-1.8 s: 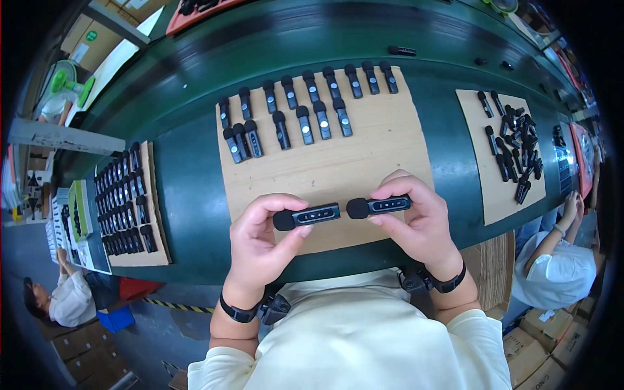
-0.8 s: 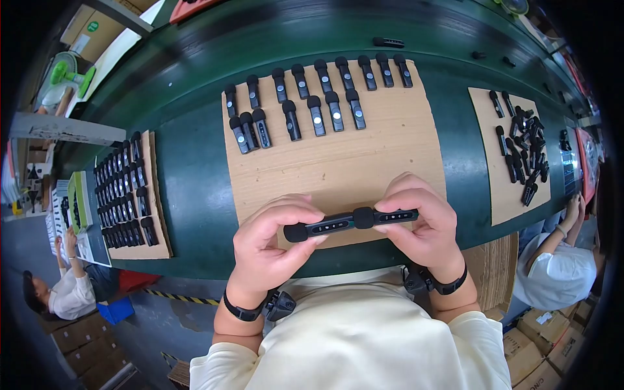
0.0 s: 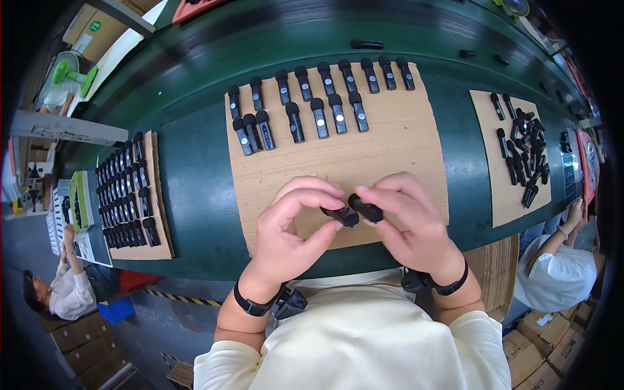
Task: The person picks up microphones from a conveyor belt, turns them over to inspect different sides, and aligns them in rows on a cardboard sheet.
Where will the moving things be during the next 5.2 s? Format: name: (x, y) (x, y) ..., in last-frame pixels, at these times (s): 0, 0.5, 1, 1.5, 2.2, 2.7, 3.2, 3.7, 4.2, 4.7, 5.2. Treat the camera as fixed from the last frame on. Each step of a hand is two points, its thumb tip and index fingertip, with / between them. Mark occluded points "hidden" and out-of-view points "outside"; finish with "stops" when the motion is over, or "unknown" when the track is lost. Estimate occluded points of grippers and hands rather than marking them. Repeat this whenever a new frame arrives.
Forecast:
black clip-on microphone: (340, 214) (371, 178) (367, 116) (365, 101) (375, 108) stops
black clip-on microphone: (366, 208) (405, 172) (395, 121) (388, 98) (394, 105) stops
black clip-on microphone: (368, 45) (368, 45) (368, 45) (368, 45) (286, 55) (297, 45) (316, 211) (305, 249) (308, 247) (310, 239) (327, 239)
black clip-on microphone: (468, 53) (468, 53) (468, 53) (468, 53) (419, 43) (450, 94) (417, 207) (366, 252) (370, 241) (367, 235) (350, 233)
left hand: (335, 223)/(336, 206) (361, 189)/(365, 172) (370, 154)/(372, 146) (368, 136)/(371, 126) (269, 57)/(267, 51) (287, 57)/(283, 46) (310, 224)/(305, 197) (313, 246)/(306, 226) (318, 250)/(308, 232) (320, 242)/(315, 225) (322, 238)/(327, 222)
right hand: (372, 219)/(364, 195) (402, 187)/(400, 166) (401, 153)/(401, 141) (392, 134)/(391, 122) (421, 50)/(421, 39) (444, 115)/(446, 95) (390, 220)/(394, 197) (368, 240)/(372, 217) (368, 245)/(371, 224) (377, 233)/(379, 213) (360, 232)/(354, 218)

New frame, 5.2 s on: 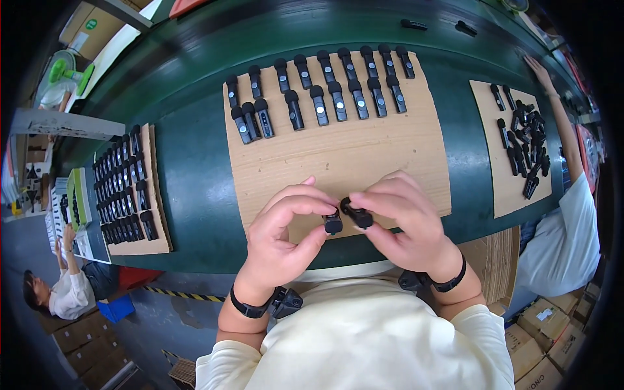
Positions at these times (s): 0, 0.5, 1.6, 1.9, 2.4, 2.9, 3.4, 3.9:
black clip-on microphone: (332, 221) (283, 210) (249, 156) (235, 175) stops
black clip-on microphone: (357, 213) (351, 217) (405, 159) (430, 98) (417, 94) stops
black clip-on microphone: (413, 24) (413, 24) (413, 24) (413, 24) (413, 24) (413, 24) (413, 24) (302, 13)
black clip-on microphone: (466, 28) (466, 28) (466, 28) (466, 28) (466, 28) (466, 28) (408, 9) (401, 2)
left hand: (324, 227)/(329, 210) (291, 215)/(290, 200) (258, 189)/(255, 173) (251, 189)/(246, 172) (235, 189)/(231, 171) (211, 140)/(208, 115) (298, 23)/(292, 18) (287, 40)/(285, 33)
right hand: (363, 220)/(357, 205) (365, 221)/(364, 207) (420, 176)/(425, 161) (440, 123)/(443, 110) (426, 125)/(426, 114) (444, 84)/(442, 66) (410, 20)/(409, 9) (404, 18)/(402, 11)

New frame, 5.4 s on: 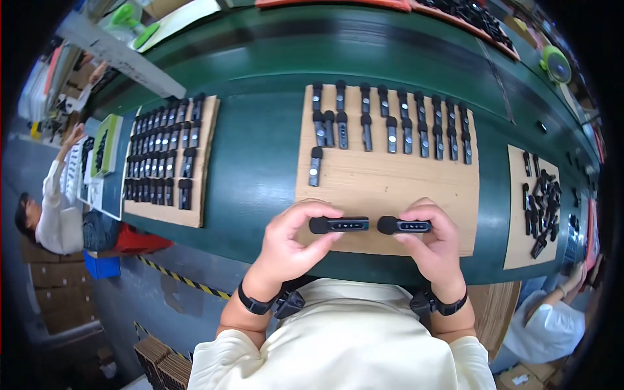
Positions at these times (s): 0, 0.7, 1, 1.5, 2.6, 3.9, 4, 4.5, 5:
black clip-on microphone: (315, 167) (315, 167) (315, 167) (315, 167) (315, 167) (315, 167) (315, 167) (297, 154) (293, 170)
black clip-on microphone: (338, 224) (347, 218) (345, 219) (348, 220) (347, 192) (338, 164) stops
black clip-on microphone: (405, 225) (409, 209) (403, 212) (408, 216) (374, 187) (361, 165) stops
black clip-on microphone: (541, 127) (541, 127) (541, 127) (541, 127) (541, 127) (541, 127) (541, 127) (483, 91) (504, 105)
left hand: (335, 237)/(335, 216) (340, 232)/(340, 214) (342, 232)/(339, 214) (345, 231)/(350, 213) (342, 203)/(348, 190) (336, 197)/(338, 189) (332, 197)/(333, 191) (305, 205)/(304, 199) (288, 189)/(278, 181)
right hand: (396, 237)/(403, 220) (388, 237)/(395, 218) (386, 236)/(394, 218) (398, 237)/(406, 215) (379, 207)/(380, 191) (421, 203)/(421, 180) (454, 185)/(457, 163) (487, 101)/(492, 89) (510, 117)/(506, 110)

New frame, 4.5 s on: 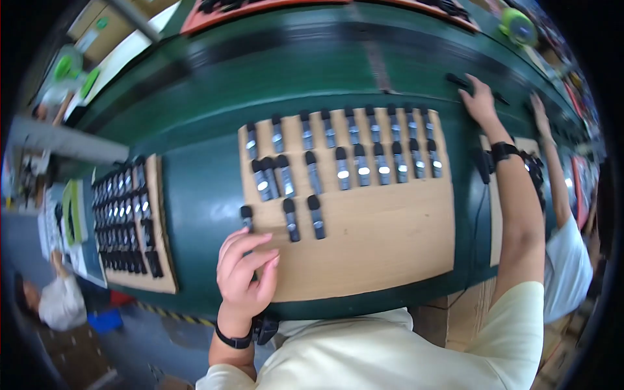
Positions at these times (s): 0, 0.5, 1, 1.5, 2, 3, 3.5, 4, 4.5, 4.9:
black clip-on microphone: (248, 220) (255, 221) (242, 209) (271, 219) (274, 220) (277, 210) stops
black clip-on microphone: (458, 81) (487, 101) (491, 219) (482, 228) (473, 233) (425, 264) (372, 297) (374, 295) (372, 296) (367, 292)
left hand: (272, 256)/(269, 254) (252, 238)/(241, 232) (254, 214)/(234, 197) (272, 220)/(263, 202) (274, 234)/(268, 219) (283, 249)/(277, 227) (349, 295)/(348, 269) (347, 285)/(351, 265) stops
right hand: (463, 89)/(467, 76) (492, 111)/(487, 102) (493, 223)/(490, 204) (484, 231)/(480, 212) (475, 237)/(473, 217) (425, 263)/(428, 242) (365, 289)/(363, 269) (362, 286)/(371, 270) (362, 288)/(369, 275) (369, 288)/(378, 276)

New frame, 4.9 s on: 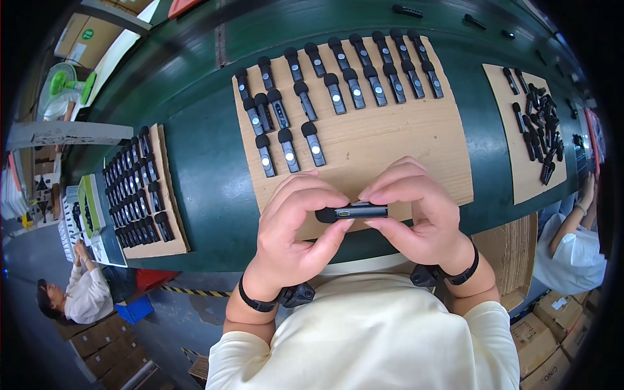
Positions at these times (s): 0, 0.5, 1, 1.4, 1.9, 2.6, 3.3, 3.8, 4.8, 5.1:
black clip-on microphone: (352, 212) (344, 171) (343, 144) (340, 136) stops
black clip-on microphone: (408, 12) (408, 12) (408, 12) (408, 12) (363, 17) (329, 101) (387, 194) (383, 193) (372, 134) (363, 135)
left hand: (347, 220)/(341, 199) (302, 199)/(296, 183) (278, 177)/(248, 144) (283, 183)/(253, 148) (268, 184)/(248, 158) (262, 178)/(251, 158) (350, 205)/(348, 177) (347, 205)/(343, 182) (292, 188)/(284, 173) (267, 180)/(258, 168)
right hand: (368, 220)/(370, 200) (361, 182)/(356, 163) (363, 175)/(353, 165) (374, 141)/(362, 120) (378, 18)/(375, 7) (378, 110)/(367, 95) (380, 204)/(382, 174) (369, 204)/(374, 177) (381, 163)/(382, 148) (379, 167)/(378, 157)

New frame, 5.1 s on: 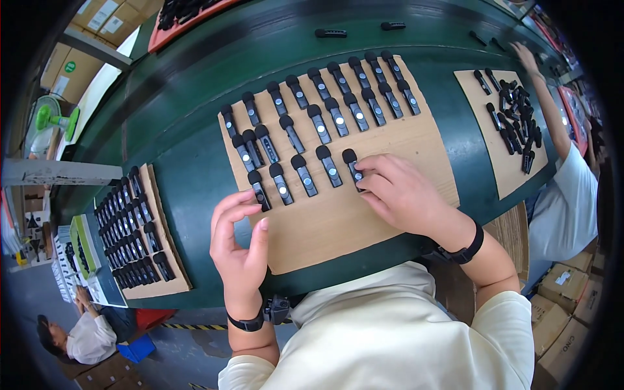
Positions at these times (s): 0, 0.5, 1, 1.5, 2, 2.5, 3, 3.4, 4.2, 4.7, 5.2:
black clip-on microphone: (331, 34) (331, 34) (331, 34) (283, 55) (324, 100) (331, 242) (325, 249) (328, 248) (349, 234) (361, 215) (369, 163)
black clip-on microphone: (393, 26) (393, 26) (393, 26) (375, 22) (488, 89) (407, 226) (390, 234) (391, 229) (390, 223) (386, 214) (406, 165)
left hand: (266, 220)/(257, 210) (267, 206)/(261, 198) (287, 21)/(287, 27) (272, 60)/(270, 51) (312, 115)/(315, 92) (330, 253)/(321, 235) (328, 258)/(319, 241) (329, 256)/(320, 240) (342, 242)/(343, 226) (359, 225)/(366, 203) (378, 197)/(382, 186)
right hand: (370, 194)/(368, 185) (392, 167)/(384, 150) (402, 47)/(396, 33) (365, 34)/(361, 26) (423, 105)/(413, 89) (396, 234)/(398, 213) (383, 241)/(382, 221) (385, 240)/(383, 220) (393, 233)/(389, 213) (386, 219)/(386, 201) (409, 183)/(403, 174)

